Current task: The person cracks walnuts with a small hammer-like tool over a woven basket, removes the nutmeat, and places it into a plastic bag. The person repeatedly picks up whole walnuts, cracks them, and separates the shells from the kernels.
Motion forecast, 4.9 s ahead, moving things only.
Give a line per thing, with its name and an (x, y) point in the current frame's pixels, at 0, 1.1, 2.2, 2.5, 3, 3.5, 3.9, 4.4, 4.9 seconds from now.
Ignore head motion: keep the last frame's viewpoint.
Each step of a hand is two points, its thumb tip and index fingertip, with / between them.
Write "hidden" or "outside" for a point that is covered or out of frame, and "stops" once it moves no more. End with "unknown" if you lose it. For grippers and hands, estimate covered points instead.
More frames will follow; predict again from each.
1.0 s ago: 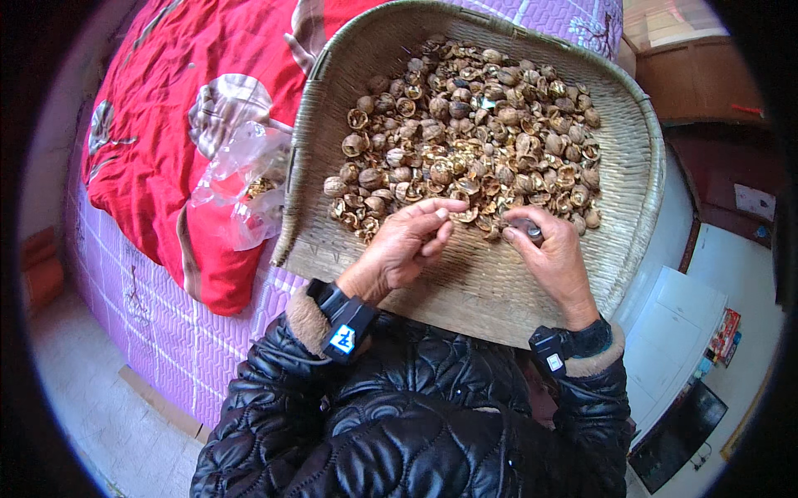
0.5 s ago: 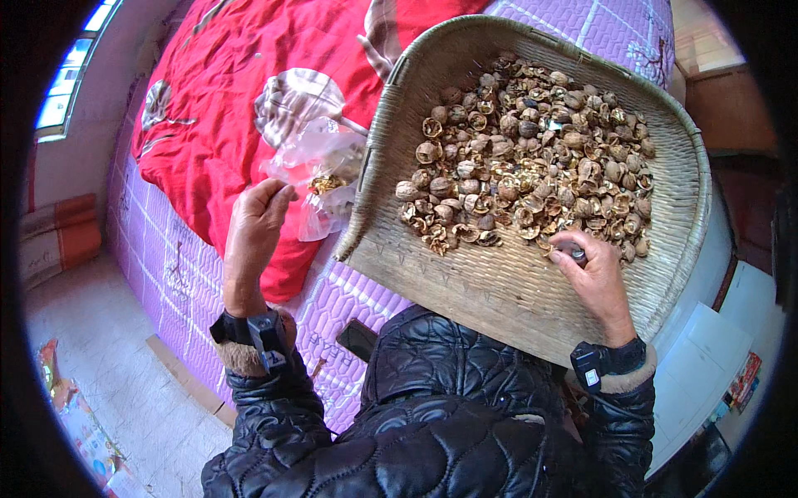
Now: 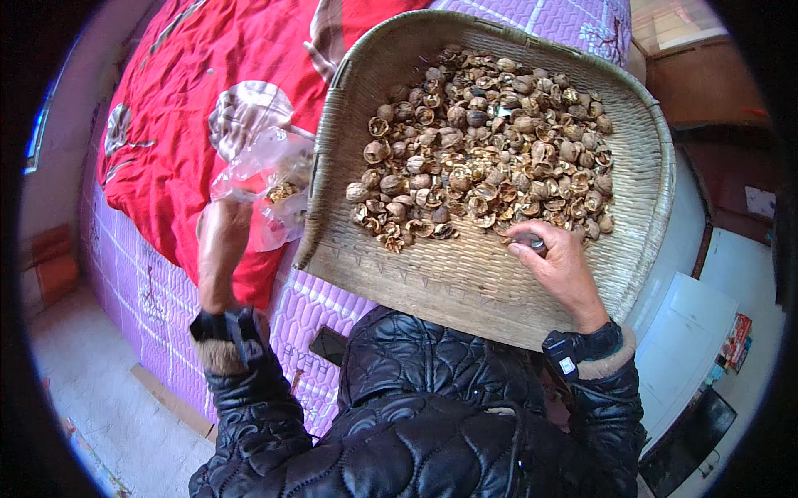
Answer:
small curved-blade nut tool with wooden handle: (532, 243) (533, 241) (542, 225) (529, 231) (524, 234) (523, 231) (518, 240) (513, 240) (505, 226)
left hand: (250, 196)/(251, 203) (412, 206)/(423, 194) (404, 192)/(413, 176) (478, 246)/(493, 213) (483, 231)/(492, 217) stops
right hand: (513, 248)/(513, 236) (513, 245)/(512, 233) (525, 232)/(523, 222) (503, 243)/(506, 233) (499, 245)/(504, 232) (512, 240)/(517, 226) (507, 248)/(517, 231) (500, 247)/(515, 237) (498, 234)/(507, 229)

